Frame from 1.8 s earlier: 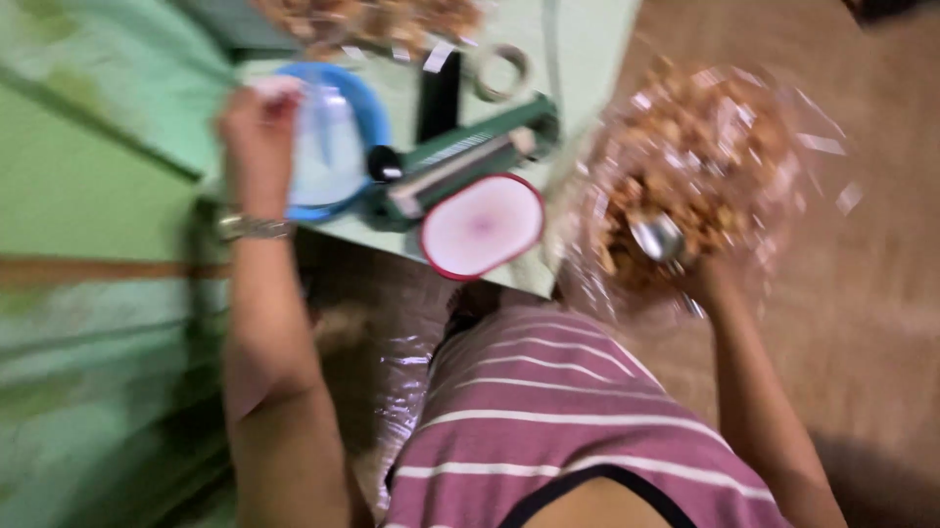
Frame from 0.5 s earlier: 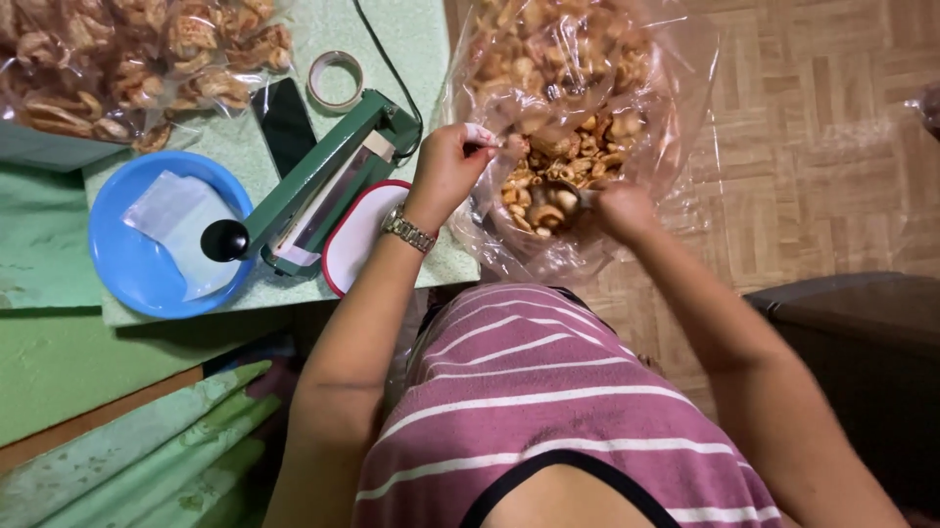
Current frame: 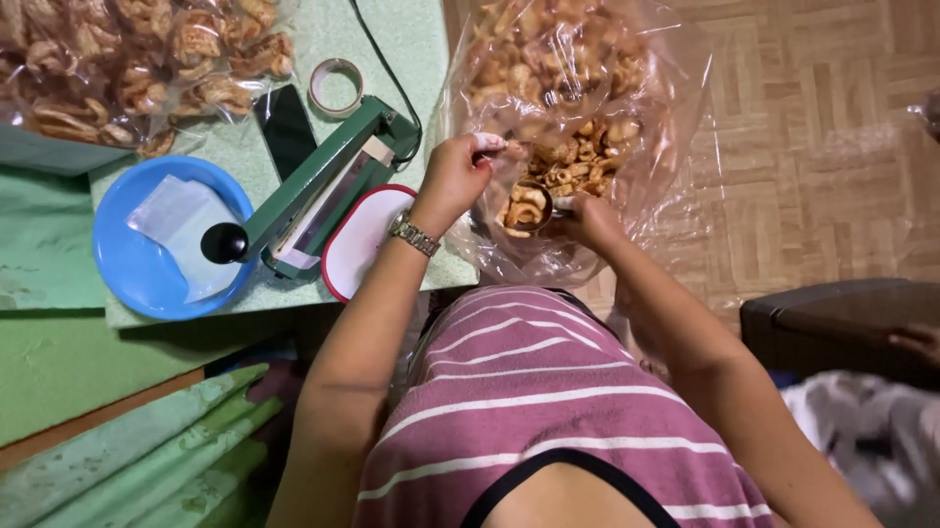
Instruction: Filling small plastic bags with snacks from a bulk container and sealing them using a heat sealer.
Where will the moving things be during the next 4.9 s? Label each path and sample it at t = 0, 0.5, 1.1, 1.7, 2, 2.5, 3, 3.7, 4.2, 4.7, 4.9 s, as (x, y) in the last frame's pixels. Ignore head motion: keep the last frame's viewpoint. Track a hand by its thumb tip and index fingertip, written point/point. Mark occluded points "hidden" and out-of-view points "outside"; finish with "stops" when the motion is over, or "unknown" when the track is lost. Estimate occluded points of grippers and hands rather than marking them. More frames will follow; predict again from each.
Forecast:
metal scoop: (530, 207) (562, 187) (612, 202) (594, 205) (584, 198) (563, 212) (563, 212) hidden hidden hidden hidden
small clear plastic bag: (502, 161) (489, 151) (503, 163) (504, 162) (499, 163) (516, 179) (551, 189) (561, 203) (561, 224) (553, 230) (555, 231)
left hand: (490, 174)/(503, 159) (477, 161)/(475, 136) (493, 157)/(495, 137) (496, 147)/(496, 143) (495, 159)/(490, 136) (526, 187)/(518, 180) (539, 203)/(545, 159) (546, 218)/(544, 202) (559, 229)/(547, 223) (545, 243)/(538, 236) (549, 240)/(538, 239)
right hand: (553, 230)/(567, 222) (584, 216)/(597, 204) (621, 233)/(636, 216) (604, 238)/(619, 217) (601, 234)/(618, 223) (582, 202)/(597, 161) (566, 198)/(581, 143) (558, 208)/(574, 167) (566, 217)/(561, 204) (559, 228)/(565, 221) (563, 213)/(574, 200)

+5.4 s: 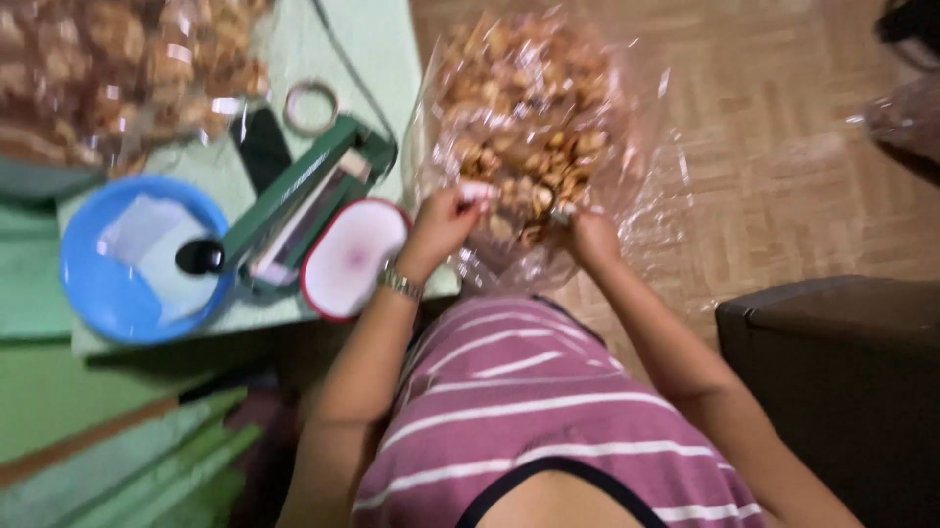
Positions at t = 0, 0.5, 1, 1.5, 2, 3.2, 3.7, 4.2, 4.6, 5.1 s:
metal scoop: (540, 211) (534, 197) (549, 200) (578, 185) (543, 192) (530, 213) (522, 214) stops
small clear plastic bag: (492, 217) (454, 182) (477, 178) (517, 194) (512, 195) (489, 193) (507, 187) (498, 192) (496, 191) (506, 186)
left hand: (487, 212)/(489, 200) (443, 185)/(451, 160) (466, 185)/(476, 157) (511, 192)/(514, 191) (502, 211)/(504, 199) (484, 206)/(475, 193) (499, 210)/(495, 199) (500, 202)/(496, 193) (485, 190)/(493, 173) (516, 231)/(511, 159)
right hand: (563, 234)/(575, 228) (565, 216)/(569, 212) (592, 230)/(592, 209) (638, 216)/(661, 210) (591, 215)/(604, 210) (560, 231)/(576, 226) (502, 203)/(519, 166) (506, 223)/(503, 176) (509, 222)/(504, 173) (524, 210)/(521, 153)

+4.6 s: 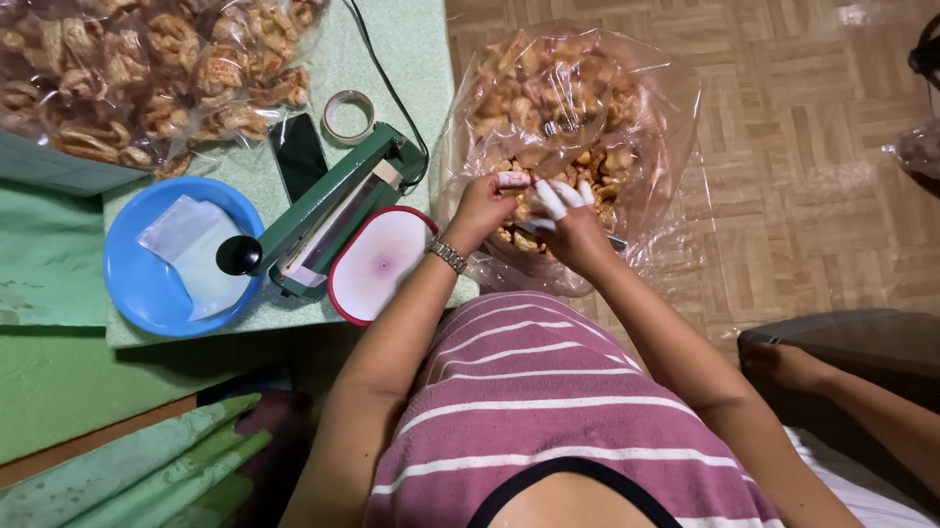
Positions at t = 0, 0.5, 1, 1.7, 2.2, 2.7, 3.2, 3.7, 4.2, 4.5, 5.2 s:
small clear plastic bag: (526, 202) (536, 197) (544, 222) (531, 187) (542, 173) (528, 170) (526, 156) (461, 199) (373, 259) (362, 262) (360, 268)
left hand: (514, 201)/(523, 185) (544, 243)/(542, 172) (549, 238)/(555, 195) (531, 221)/(517, 165) (543, 198)/(522, 136) (532, 189)/(510, 135) (522, 179)/(503, 129) (469, 203)/(449, 172) (364, 262)/(345, 250) (359, 252)/(338, 243) (352, 244)/(337, 238)
right hand: (537, 234)/(535, 184) (553, 222)/(554, 166) (567, 205)/(577, 146) (561, 203)/(590, 151) (563, 208)/(561, 158) (546, 197)/(539, 166) (545, 190)/(556, 138) (480, 212)/(481, 174) (387, 253)/(374, 229) (362, 253)/(355, 222) (364, 249)/(355, 217)

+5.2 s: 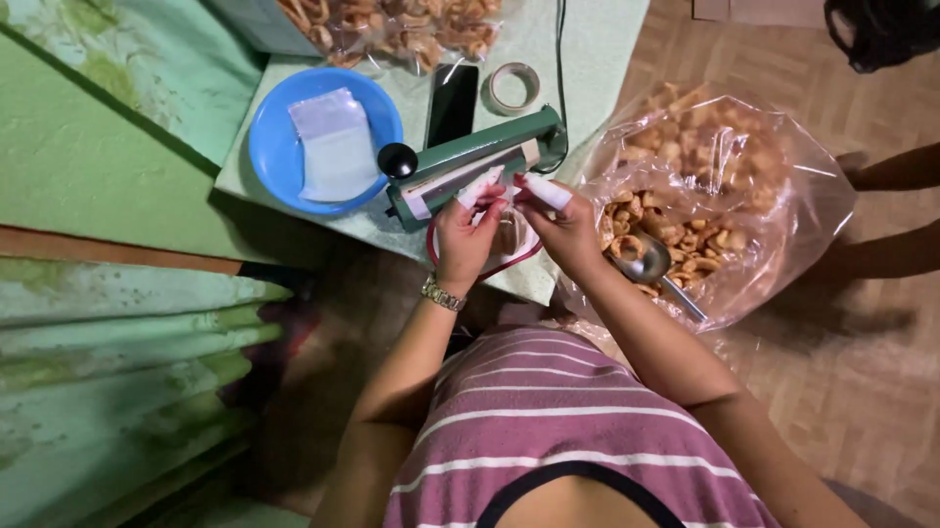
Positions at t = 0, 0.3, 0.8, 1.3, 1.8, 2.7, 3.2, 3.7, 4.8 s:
small clear plastic bag: (504, 224) (501, 227) (475, 234) (415, 229) (481, 214) (474, 207) (471, 197) (469, 202) hidden
left hand: (508, 201)/(502, 189) (510, 202)/(506, 196) (439, 215)/(433, 211) (350, 235)/(325, 217) (425, 155)/(433, 146) (420, 128)/(396, 127) (406, 113)/(381, 122) (406, 107)/(385, 119) (365, 198)/(359, 202)
right hand: (511, 210)/(522, 179) (509, 212)/(520, 168) (503, 202)/(500, 189) (370, 173)/(359, 185) (444, 136)/(448, 134) (448, 128)/(460, 128) (487, 163)/(509, 175) (458, 195)/(482, 196) (507, 55)/(521, 25)

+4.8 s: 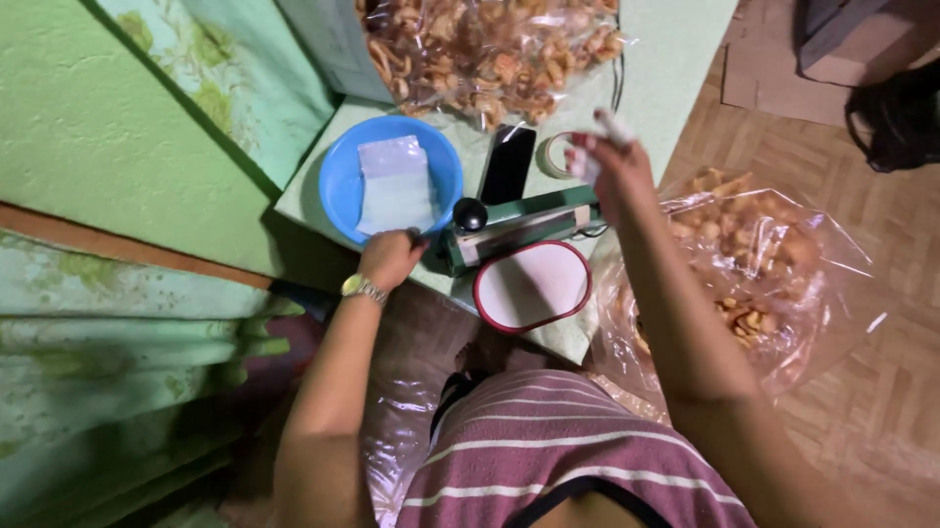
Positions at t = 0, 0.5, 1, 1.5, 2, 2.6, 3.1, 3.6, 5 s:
metal scoop: (685, 329) (685, 329) (678, 335) (656, 331) (652, 324) (676, 316) (756, 354) (773, 364) (773, 351)
small clear plastic bag: (394, 164) (406, 175) (571, 140) (644, 296) (689, 298) (723, 292) (700, 318) (715, 331) (698, 307)
left hand: (422, 242)/(414, 244) (384, 208)/(390, 211) (656, 206)/(664, 191) (688, 274)/(692, 276) (701, 296)/(718, 284) (725, 301)/(732, 291) (693, 315)/(696, 310) (705, 337)/(709, 327) (691, 313)/(691, 299)
right hand: (588, 142)/(600, 115) (720, 345)/(725, 348) (688, 375)/(705, 375) (670, 362)/(678, 364) (667, 368)/(675, 368) (684, 357)/(692, 350) (767, 402)/(779, 381) (793, 412)/(813, 411) (762, 382)/(795, 377)

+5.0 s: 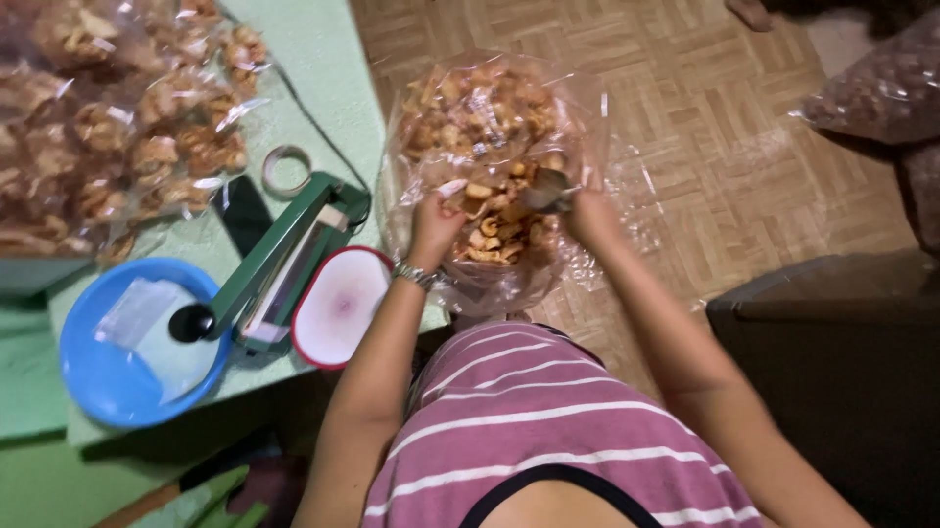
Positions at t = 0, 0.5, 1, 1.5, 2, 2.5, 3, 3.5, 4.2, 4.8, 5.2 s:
metal scoop: (546, 191) (519, 191) stops
small clear plastic bag: (473, 205) (498, 222) (496, 230) (473, 213) (471, 219) (445, 218) (454, 234) (468, 243) (446, 245) (442, 257) (457, 269)
left hand: (465, 217)/(459, 206) (489, 238)/(493, 221) (495, 230)/(498, 208) (452, 212)/(437, 177) (438, 231)/(445, 198) (419, 247)/(415, 221) (437, 250)/(427, 209) (440, 276)/(429, 225) (432, 278)/(422, 224) (424, 284)/(427, 231) (377, 270)/(439, 233)
right hand: (557, 221)/(575, 196) (484, 214)/(494, 197) (489, 216)/(498, 199) (509, 192)/(509, 172) (510, 181)/(508, 147) (528, 166)/(530, 132) (501, 207)/(502, 174) (491, 232)/(502, 176) (476, 250)/(469, 207) (479, 260)/(471, 222) (497, 264)/(507, 246)

